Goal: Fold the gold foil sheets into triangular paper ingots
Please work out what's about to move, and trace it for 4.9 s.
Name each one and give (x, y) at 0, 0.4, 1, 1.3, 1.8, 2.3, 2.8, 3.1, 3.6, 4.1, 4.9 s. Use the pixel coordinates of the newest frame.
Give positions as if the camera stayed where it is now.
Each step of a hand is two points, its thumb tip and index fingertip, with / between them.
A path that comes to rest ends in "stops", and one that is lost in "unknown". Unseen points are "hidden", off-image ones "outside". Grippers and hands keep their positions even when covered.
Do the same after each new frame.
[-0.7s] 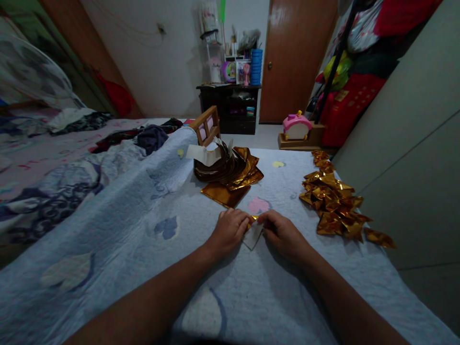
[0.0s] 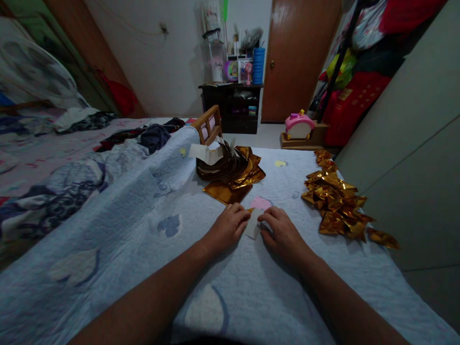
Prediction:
left hand: (247, 222)/(253, 220) (251, 222)/(256, 219) (249, 222)/(255, 219) (246, 222)/(255, 219) (246, 222)/(255, 218) (246, 222)/(255, 219) (246, 223)/(254, 222) (245, 223)/(253, 224) (245, 226)/(252, 223) (245, 230)/(253, 227) (245, 232)/(248, 233)
right hand: (266, 230)/(257, 223) (254, 241)/(254, 225) (253, 239)/(251, 234) (255, 232)/(251, 232) (263, 225)/(257, 222) (259, 225)/(256, 206) (266, 222)/(256, 214) (264, 226)/(252, 221) (252, 235)/(250, 235) (249, 236)/(247, 239) (251, 231)/(251, 234)

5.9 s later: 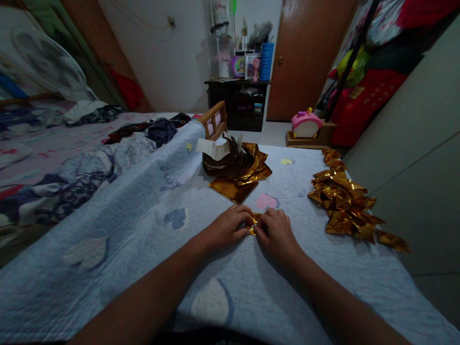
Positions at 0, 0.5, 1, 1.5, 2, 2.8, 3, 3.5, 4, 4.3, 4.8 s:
left hand: (252, 231)/(255, 230) (252, 227)/(255, 229) (254, 232)/(253, 229) (252, 232)/(252, 229) (253, 231)/(254, 229) (250, 231)/(253, 229) (250, 231)/(254, 229) (249, 231)/(254, 230) (251, 232)/(255, 230) (250, 231)/(255, 228) (261, 234)/(255, 222)
right hand: (257, 225)/(257, 230) (257, 225)/(258, 230) (257, 225)/(258, 229) (257, 226)/(258, 228) (256, 226)/(257, 226) (255, 229)/(254, 226) (255, 227)/(256, 223) (270, 230)/(266, 218) (264, 215)/(267, 217) (266, 218)/(267, 219) (263, 219)/(261, 213)

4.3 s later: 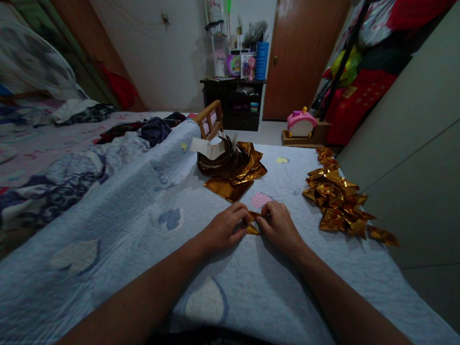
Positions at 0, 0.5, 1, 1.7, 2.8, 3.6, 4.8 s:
small folded gold foil paper with white backing: (254, 223) (251, 218) (255, 210) (256, 220) (257, 224) stops
left hand: (245, 230)/(249, 227) (256, 232)/(250, 220) (257, 223)/(251, 206) (258, 229)/(254, 221) (258, 240)/(261, 237) stops
right hand: (261, 217)/(262, 217) (258, 218)/(256, 212) (255, 219)/(253, 210) (259, 219)/(258, 213) (262, 219)/(258, 209) (259, 218)/(255, 222) (257, 221)/(252, 225)

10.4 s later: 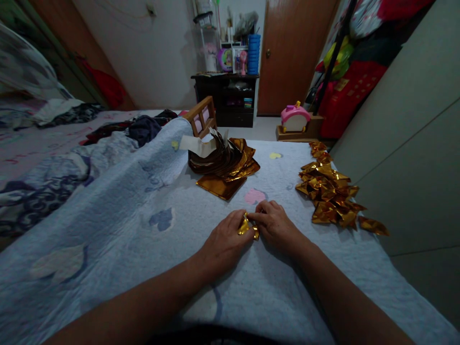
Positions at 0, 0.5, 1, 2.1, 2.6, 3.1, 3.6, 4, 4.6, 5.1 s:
small folded gold foil paper with white backing: (249, 227) (250, 228) (250, 228) (251, 226) (250, 225) (249, 224) (252, 223) (251, 221) (252, 221) (251, 217)
left hand: (249, 237)/(256, 231) (248, 237)/(255, 231) (244, 237)/(255, 231) (245, 239)/(254, 232) (250, 240)/(254, 234) (249, 238)/(253, 235) (257, 246)/(255, 234) (259, 242)/(256, 234) (258, 241)/(254, 235) (250, 234)/(257, 229)
right hand: (256, 222)/(244, 219) (256, 222)/(243, 217) (255, 222)/(245, 220) (263, 219)/(252, 216) (255, 224)/(243, 217) (255, 223)/(244, 217) (260, 214)/(256, 215) (257, 215)/(256, 217) (259, 215)/(256, 218) (265, 220)/(256, 222)

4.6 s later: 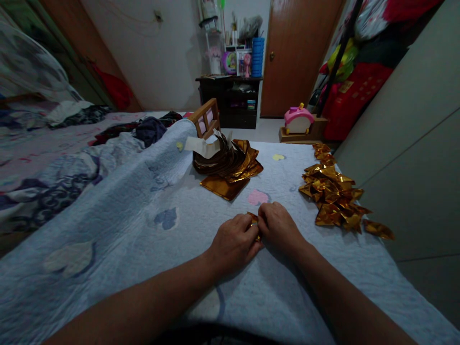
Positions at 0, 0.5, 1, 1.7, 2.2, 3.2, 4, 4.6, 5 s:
small folded gold foil paper with white backing: (254, 222) (253, 217) (253, 217) (249, 218) (248, 218) (247, 216) (249, 213) stops
left hand: (261, 242)/(257, 236) (253, 234)/(259, 229) (248, 228)/(251, 231) (239, 227)/(244, 227) (242, 221)/(242, 224) (246, 223)/(244, 217) (248, 220)/(250, 221) (249, 218)/(247, 219) (248, 217)/(243, 206)
right hand: (262, 216)/(259, 219) (268, 221)/(258, 223) (266, 221)/(256, 213) (259, 222)/(255, 227) (256, 220)/(254, 223) (255, 219)/(254, 222) (256, 219)/(255, 220) (257, 216)/(258, 219) (257, 216)/(258, 208)

